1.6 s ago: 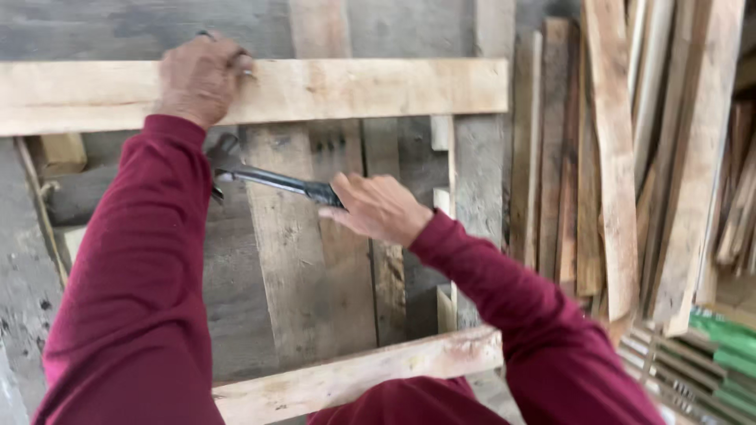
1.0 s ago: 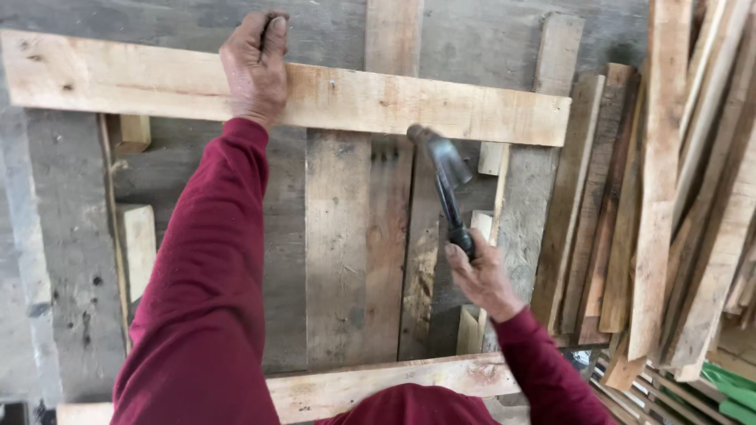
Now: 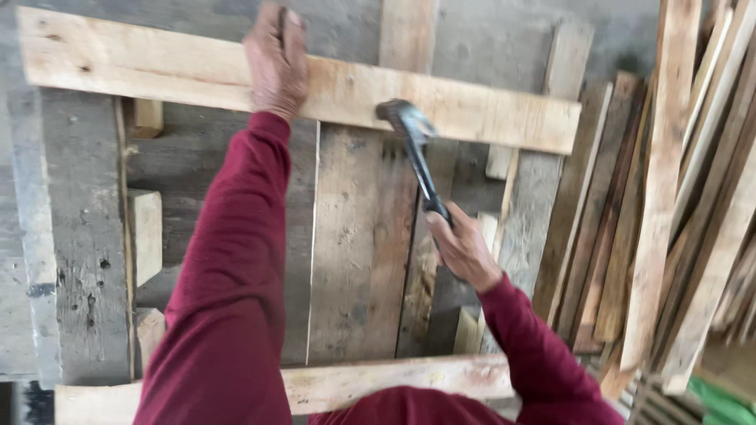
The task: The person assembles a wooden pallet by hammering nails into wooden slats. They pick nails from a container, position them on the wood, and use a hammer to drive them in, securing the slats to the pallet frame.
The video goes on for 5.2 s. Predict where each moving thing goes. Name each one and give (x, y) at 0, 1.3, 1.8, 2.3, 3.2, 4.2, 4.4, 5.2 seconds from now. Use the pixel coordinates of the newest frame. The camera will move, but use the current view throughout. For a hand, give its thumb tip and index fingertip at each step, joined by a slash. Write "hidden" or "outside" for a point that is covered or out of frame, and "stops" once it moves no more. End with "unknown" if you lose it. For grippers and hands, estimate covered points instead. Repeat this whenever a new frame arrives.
claw hammer with black grip: (423, 175) (473, 170) (461, 179) (470, 209) (574, 299) stops
reddish-tan slat with wavy edge: (661, 177) (661, 177) (661, 177) (661, 177) (664, 250) (440, 344) (426, 317) (415, 198)
bunch of dark nails: (282, 26) (271, 42) (271, 38) hidden hidden hidden hidden hidden
left hand: (293, 14)/(297, 28) (274, 20)/(276, 36) (271, 20)/(275, 35) outside (542, 317)/(544, 322) (435, 321)/(423, 320) (423, 306)/(418, 322) (379, 198)/(379, 211)
right hand: (434, 217)/(435, 222) (450, 154)/(445, 158) (444, 165)/(442, 171) (481, 281)/(476, 285) (600, 316)/(618, 301) (480, 317)/(479, 292) (495, 293)/(509, 267) (514, 209)/(511, 202)

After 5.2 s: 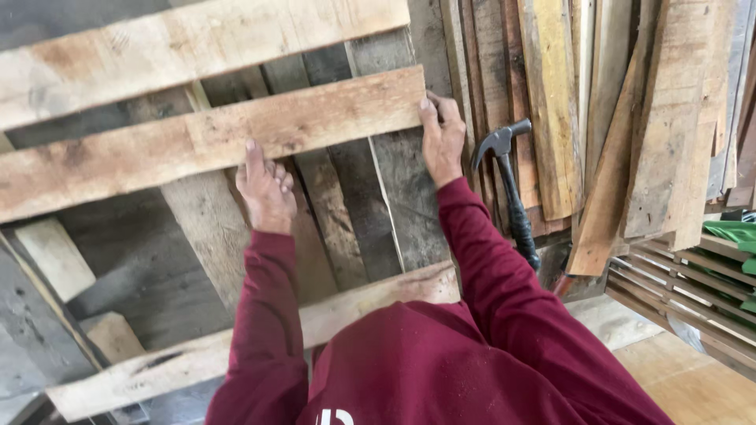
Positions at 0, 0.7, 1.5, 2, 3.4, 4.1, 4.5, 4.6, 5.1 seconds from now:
reddish-tan slat with wavy edge: (213, 139) (276, 133) stops
grey-brown slat with bent nails: (671, 100) (671, 100) (506, 124) (241, 208) (269, 212) stops
pale pinkish slat: hidden hidden (679, 161) (679, 161) (679, 161) (687, 62) (749, 87) (726, 85) (262, 242)
left hand: (248, 142)/(259, 154) (370, 155)/(371, 165) (464, 160)/(459, 145) (303, 200)/(314, 220) (304, 221)/(312, 230) (497, 185)/(504, 190) (520, 181)/(525, 184) (521, 179)/(526, 182) (346, 241)/(349, 251)
right hand: (424, 101)/(424, 93) (539, 115)/(555, 101) (533, 232)/(524, 197) (361, 215)/(344, 188) (453, 181)/(451, 172) (624, 152)/(680, 130) (709, 149)/(726, 118) (682, 157)/(700, 123) (420, 230)/(413, 208)

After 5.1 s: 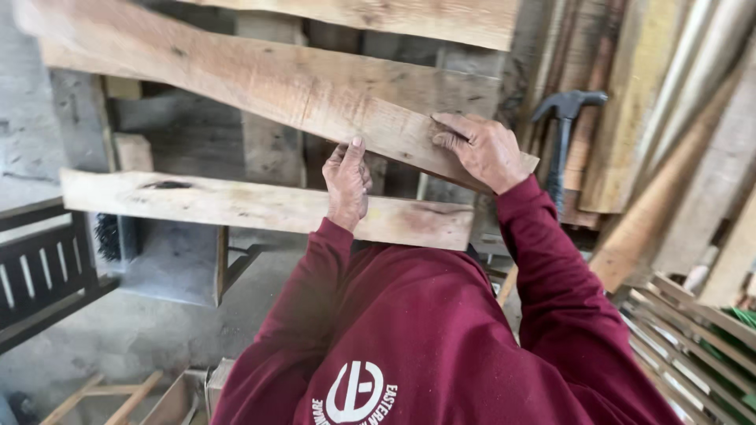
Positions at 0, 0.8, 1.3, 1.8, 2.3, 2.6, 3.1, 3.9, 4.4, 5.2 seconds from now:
grey-brown slat with bent nails: (307, 73) (307, 73) (307, 73) (307, 73) (278, 81) (290, 75) (293, 76) (293, 76) (312, 68) (314, 72)
pale pinkish slat: (278, 92) (259, 147) (259, 161) (259, 146) (270, 150) stops
left hand: (359, 137)/(358, 151) (334, 155)/(321, 126) (342, 157)/(328, 136) (346, 129)/(324, 95) (340, 128)/(323, 56) (339, 127)/(322, 53) (373, 85)/(347, 5) (377, 60)/outside (443, 138)/(450, 58) (439, 134)/(445, 62)
right hand: (436, 144)/(438, 120) (459, 180)/(470, 167) (470, 170)/(476, 161) (477, 158)/(485, 146) (481, 109)/(485, 104) (482, 108)/(484, 109) (500, 77)/(502, 74) (496, 36)/(496, 43) (494, 97)/(497, 94) (490, 100)/(493, 94)

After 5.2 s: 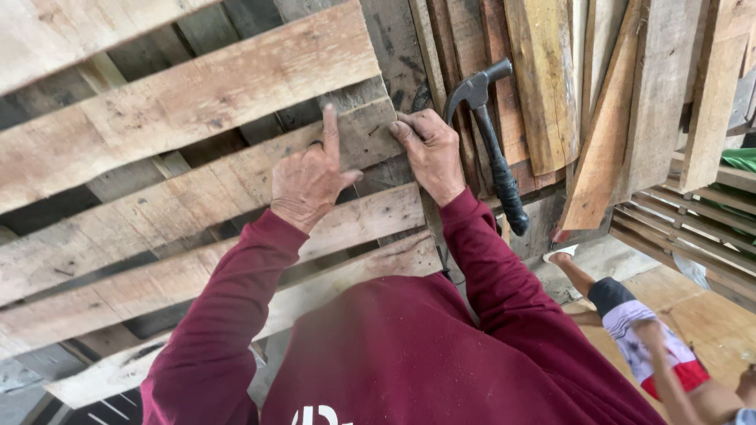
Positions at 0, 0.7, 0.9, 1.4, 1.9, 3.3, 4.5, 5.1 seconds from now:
claw hammer with black grip: (494, 150) (494, 150) (494, 150) (494, 150) (494, 150) (494, 150) (493, 127) (462, 197)
grey-brown slat with bent nails: (189, 203) (184, 182) stops
pale pinkish slat: (201, 274) (204, 266) (202, 264) (203, 269) (217, 257) stops
bunch of dark nails: hidden hidden hidden hidden (322, 252) (423, 206) (352, 105) (362, 106)
left hand: (359, 181)/(326, 108) (301, 258)/(255, 215) (300, 257)/(253, 213) (305, 259)/(257, 216) (299, 228)/(322, 217) (395, 168)/(410, 177) (375, 105)/(368, 103) (378, 106)/(380, 93)
right hand: (394, 127)/(396, 117) (413, 175)/(415, 170) (412, 174)/(415, 168) (414, 173)/(418, 169) (428, 203)/(424, 194) (445, 222)/(452, 222) (493, 179)/(516, 162) (456, 236)/(455, 226)

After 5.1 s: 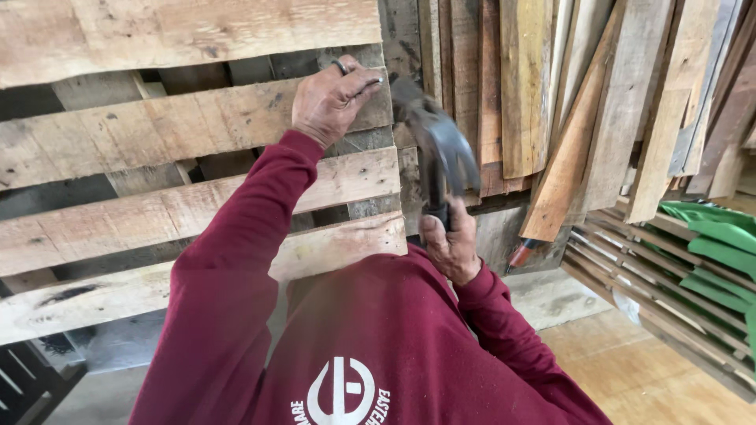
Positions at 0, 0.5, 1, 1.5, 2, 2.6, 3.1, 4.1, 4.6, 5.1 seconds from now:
claw hammer with black grip: (437, 183) (430, 159) (595, 219) (500, 154) (447, 111) (420, 77) (425, 42) outside (436, 21) (455, 142)
bunch of dark nails: (360, 87) (336, 90) (317, 76) (294, 68) (324, 50) outside outside outside outside (314, 122)
left hand: (374, 91)/(379, 79) (344, 71)/(347, 54) (327, 61)/(324, 40) (310, 44)/(305, 37) (325, 10)/(324, 21) outside outside outside outside (304, 93)/(314, 98)
right hand: (427, 215)/(427, 210) (434, 189)/(432, 191) (552, 226)/(525, 206) (463, 192)/(458, 196) (431, 146)/(432, 144) (420, 117)/(425, 128) (431, 91)/(436, 98) (472, 59)/(458, 70) (433, 81)/(432, 91) (441, 187)/(441, 189)

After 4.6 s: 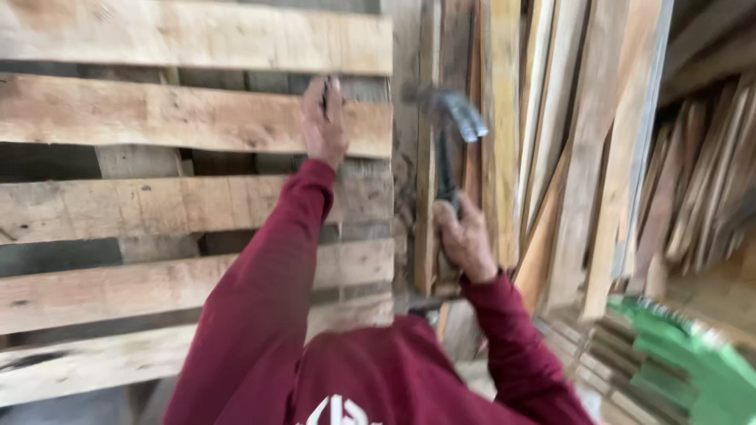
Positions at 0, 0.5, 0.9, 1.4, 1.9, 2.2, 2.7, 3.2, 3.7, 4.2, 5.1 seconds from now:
claw hammer with black grip: (446, 171) (452, 258) (431, 334) (410, 338) (435, 353) (426, 324) (427, 338) (427, 354) (447, 318) (443, 323) (448, 335)
pale pinkish slat: (189, 286) (189, 286) (189, 286) (189, 286) (189, 286) (189, 286) (189, 286) (189, 286) (219, 283) (237, 290) (242, 297)
bunch of dark nails: (325, 97) (344, 229) (367, 267) (385, 263) (385, 271) (386, 265) hidden hidden hidden hidden hidden
left hand: (337, 95)/(340, 85) (341, 207)/(347, 212) (382, 271)/(383, 269) (394, 268)/(394, 259) (394, 265)/(397, 259) (395, 268)/(399, 263) (376, 269)/(371, 248) (372, 262)/(369, 247) (367, 262)/(364, 250) (370, 266)/(366, 254) (372, 264)/(367, 245)
right hand: (441, 212)/(438, 217) (439, 294)/(437, 295) (422, 367)/(418, 367) (402, 373)/(402, 382) (415, 381)/(412, 376) (417, 360)/(418, 361) (428, 348)/(405, 361) (425, 380)/(431, 379) (465, 335)/(475, 313) (465, 337)/(468, 314) (456, 359)/(452, 355)

